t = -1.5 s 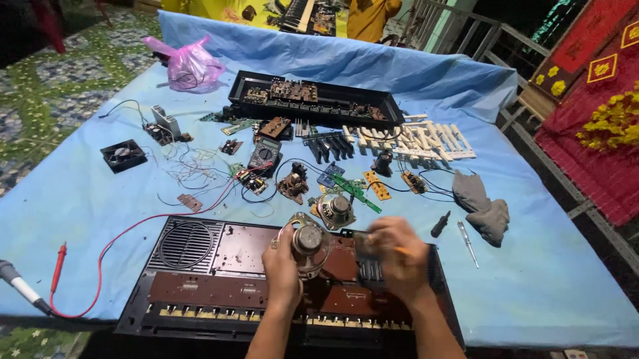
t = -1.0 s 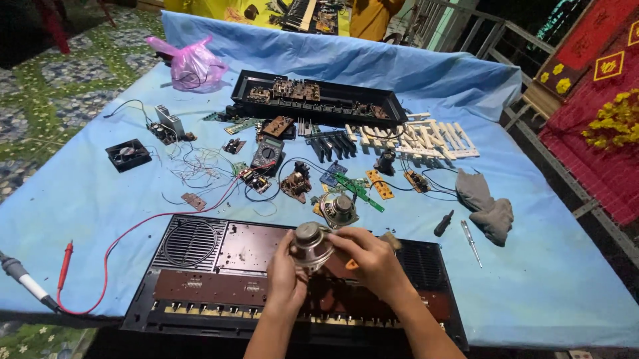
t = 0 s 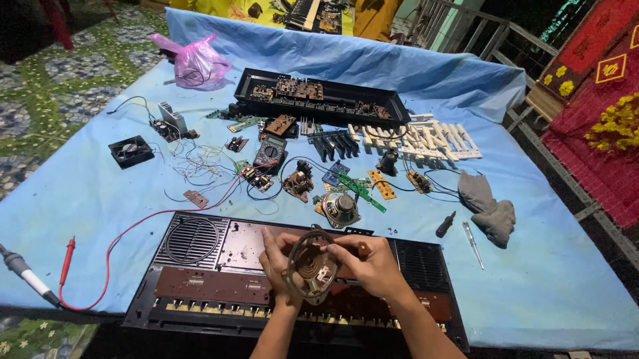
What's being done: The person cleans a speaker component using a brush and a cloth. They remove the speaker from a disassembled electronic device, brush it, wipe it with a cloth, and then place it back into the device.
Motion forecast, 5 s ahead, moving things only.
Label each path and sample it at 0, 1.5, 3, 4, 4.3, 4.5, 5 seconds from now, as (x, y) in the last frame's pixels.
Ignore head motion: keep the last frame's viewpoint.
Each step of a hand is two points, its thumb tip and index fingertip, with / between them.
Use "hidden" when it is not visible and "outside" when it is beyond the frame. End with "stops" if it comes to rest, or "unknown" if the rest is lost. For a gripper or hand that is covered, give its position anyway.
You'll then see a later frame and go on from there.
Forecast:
round metal speaker with rusty frame: (313, 265) (312, 246) (306, 255) (300, 251) (302, 252) (308, 251) (307, 254)
paintbrush with orange handle: (363, 249) (342, 264) (359, 262) (363, 265) (363, 255) (349, 271) (357, 251)
left hand: (264, 231)/(304, 247) (274, 213)/(301, 233) (266, 213)/(298, 236) (257, 215)/(287, 234) (257, 216)/(286, 233) (268, 217)/(294, 236) (267, 216)/(294, 237)
right hand: (330, 249)/(326, 246) (363, 258)/(347, 274) (366, 247)/(355, 265) (390, 244)/(373, 266) (390, 240)/(373, 258) (369, 250)/(353, 272) (388, 244)/(369, 259)

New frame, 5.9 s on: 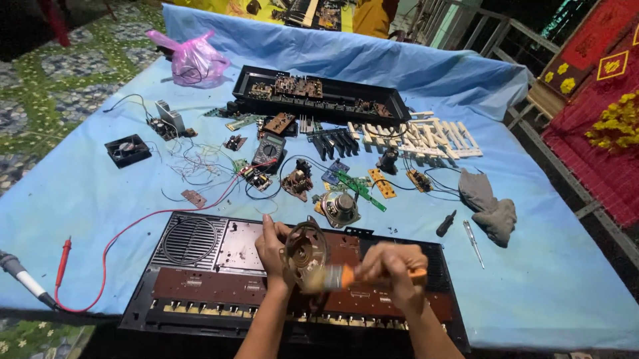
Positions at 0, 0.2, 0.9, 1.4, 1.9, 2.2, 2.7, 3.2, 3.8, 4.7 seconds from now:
paintbrush with orange handle: (359, 275) (340, 276) (362, 257) (362, 244) (369, 270) (368, 280) (357, 269) (362, 253) (359, 261) (359, 284)
right hand: (385, 257)/(376, 279) (360, 265)/(343, 277) (377, 246)/(364, 265) (382, 248)/(361, 246) (395, 252)/(381, 274) (392, 255)/(385, 280) (380, 254)/(368, 275) (396, 244)/(373, 262) (400, 241)/(381, 265) (386, 256)/(375, 284)

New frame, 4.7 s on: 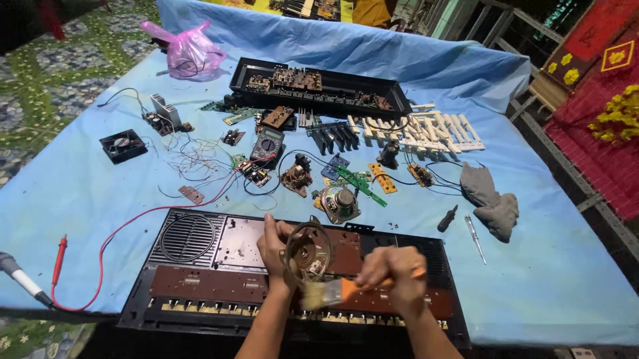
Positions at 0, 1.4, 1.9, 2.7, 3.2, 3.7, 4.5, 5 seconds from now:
paintbrush with orange handle: (359, 285) (369, 268) (368, 285) (368, 267) (369, 287) (357, 286) (373, 269) (353, 290)
right hand: (387, 256)/(375, 285) (376, 249)/(368, 267) (364, 261)/(357, 282) (371, 256)/(365, 270) (369, 263)/(362, 284) (352, 275)/(351, 288) (368, 255)/(365, 269) (350, 281)/(348, 289)

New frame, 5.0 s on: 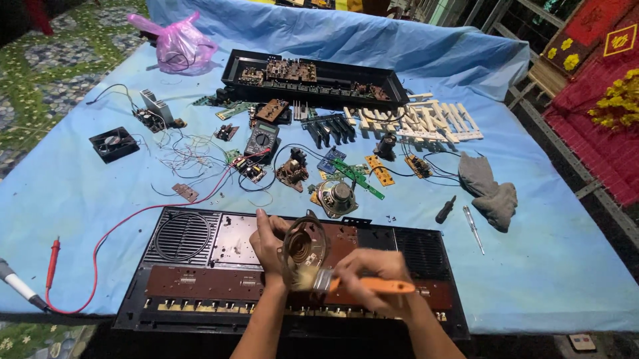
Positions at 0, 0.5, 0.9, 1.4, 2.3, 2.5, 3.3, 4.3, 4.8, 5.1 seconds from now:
paintbrush with orange handle: (349, 283) (374, 253) (358, 265) (367, 263) (364, 265) (355, 274) (368, 263) (372, 225) (335, 227) (335, 227)
left hand: (259, 212)/(286, 233) (258, 213)/(284, 232) (260, 213)/(288, 233) (258, 214)/(286, 234) (263, 215)/(288, 237) (265, 214)/(290, 236) (264, 214)/(290, 238) (252, 213)/(283, 241) (271, 223)/(298, 238) (280, 225)/(300, 241)
right hand: (346, 275)/(344, 283) (378, 246)/(370, 251) (349, 253)/(350, 264) (370, 249)/(366, 262) (366, 248)/(359, 265) (346, 253)/(349, 274) (371, 242)/(367, 258) (363, 236)/(363, 226) (323, 295)/(329, 230) (305, 280)/(314, 237)

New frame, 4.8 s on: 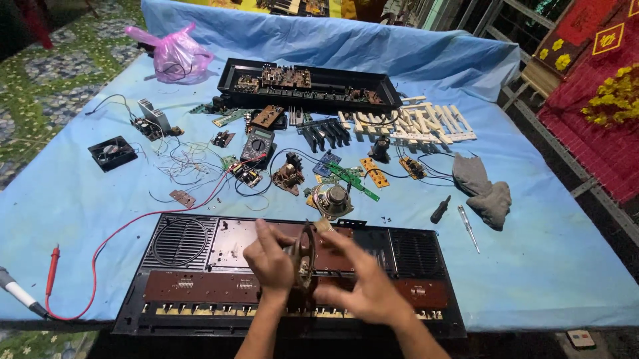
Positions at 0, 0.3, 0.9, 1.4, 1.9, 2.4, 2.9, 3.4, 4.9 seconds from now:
round metal speaker with rusty frame: (304, 256) (302, 255) (329, 245) (306, 249) (301, 243) (298, 240) (297, 241) (307, 206) (328, 162)
left hand: (263, 227)/(291, 241) (272, 228)/(293, 243) (287, 229)/(299, 244) (279, 234)/(290, 250) (277, 233)/(285, 249) (256, 245)/(258, 258) (262, 252)/(258, 267) stops
right hand: (314, 295)/(320, 232) (297, 281)/(305, 239) (344, 217)/(334, 214) (326, 238)/(317, 225) (299, 264)/(299, 229) (296, 252)/(296, 220) (297, 253)/(295, 222) (306, 213)/(310, 188) (328, 164)/(337, 150)

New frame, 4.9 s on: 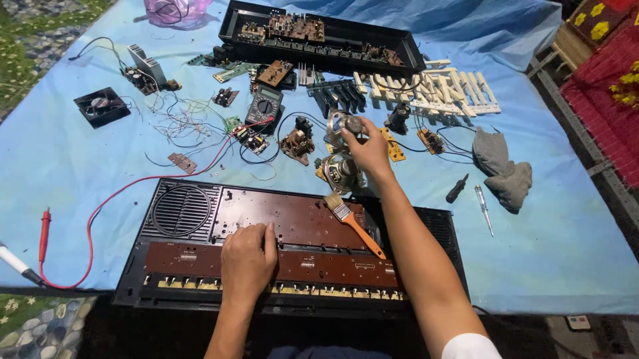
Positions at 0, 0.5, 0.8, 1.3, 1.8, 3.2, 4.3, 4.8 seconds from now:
round metal speaker with rusty frame: (344, 130) (309, 139) (316, 141) stops
round metal speaker with brass-coloured frame: (342, 172) (342, 172) (342, 172) (342, 172) (349, 173) (301, 241) (335, 98) (307, 87)
paintbrush with orange handle: (353, 223) (353, 223) (353, 223) (353, 223) (353, 223) (353, 223) (394, 146) (355, 99)
left hand: (270, 228)/(267, 239) (269, 228)/(267, 239) (271, 229)/(268, 240) (270, 228)/(263, 245) (272, 228)/(266, 241) (251, 231)/(301, 209) (292, 67)/(347, 66) (261, 57)/(314, 56)
right hand: (345, 132)/(355, 117) (308, 140)/(319, 124) (340, 143)/(352, 123) (423, 179)/(427, 171) (339, 174)/(350, 155) (330, 244)/(334, 214) (428, 140)/(426, 138) (361, 88)/(360, 91)

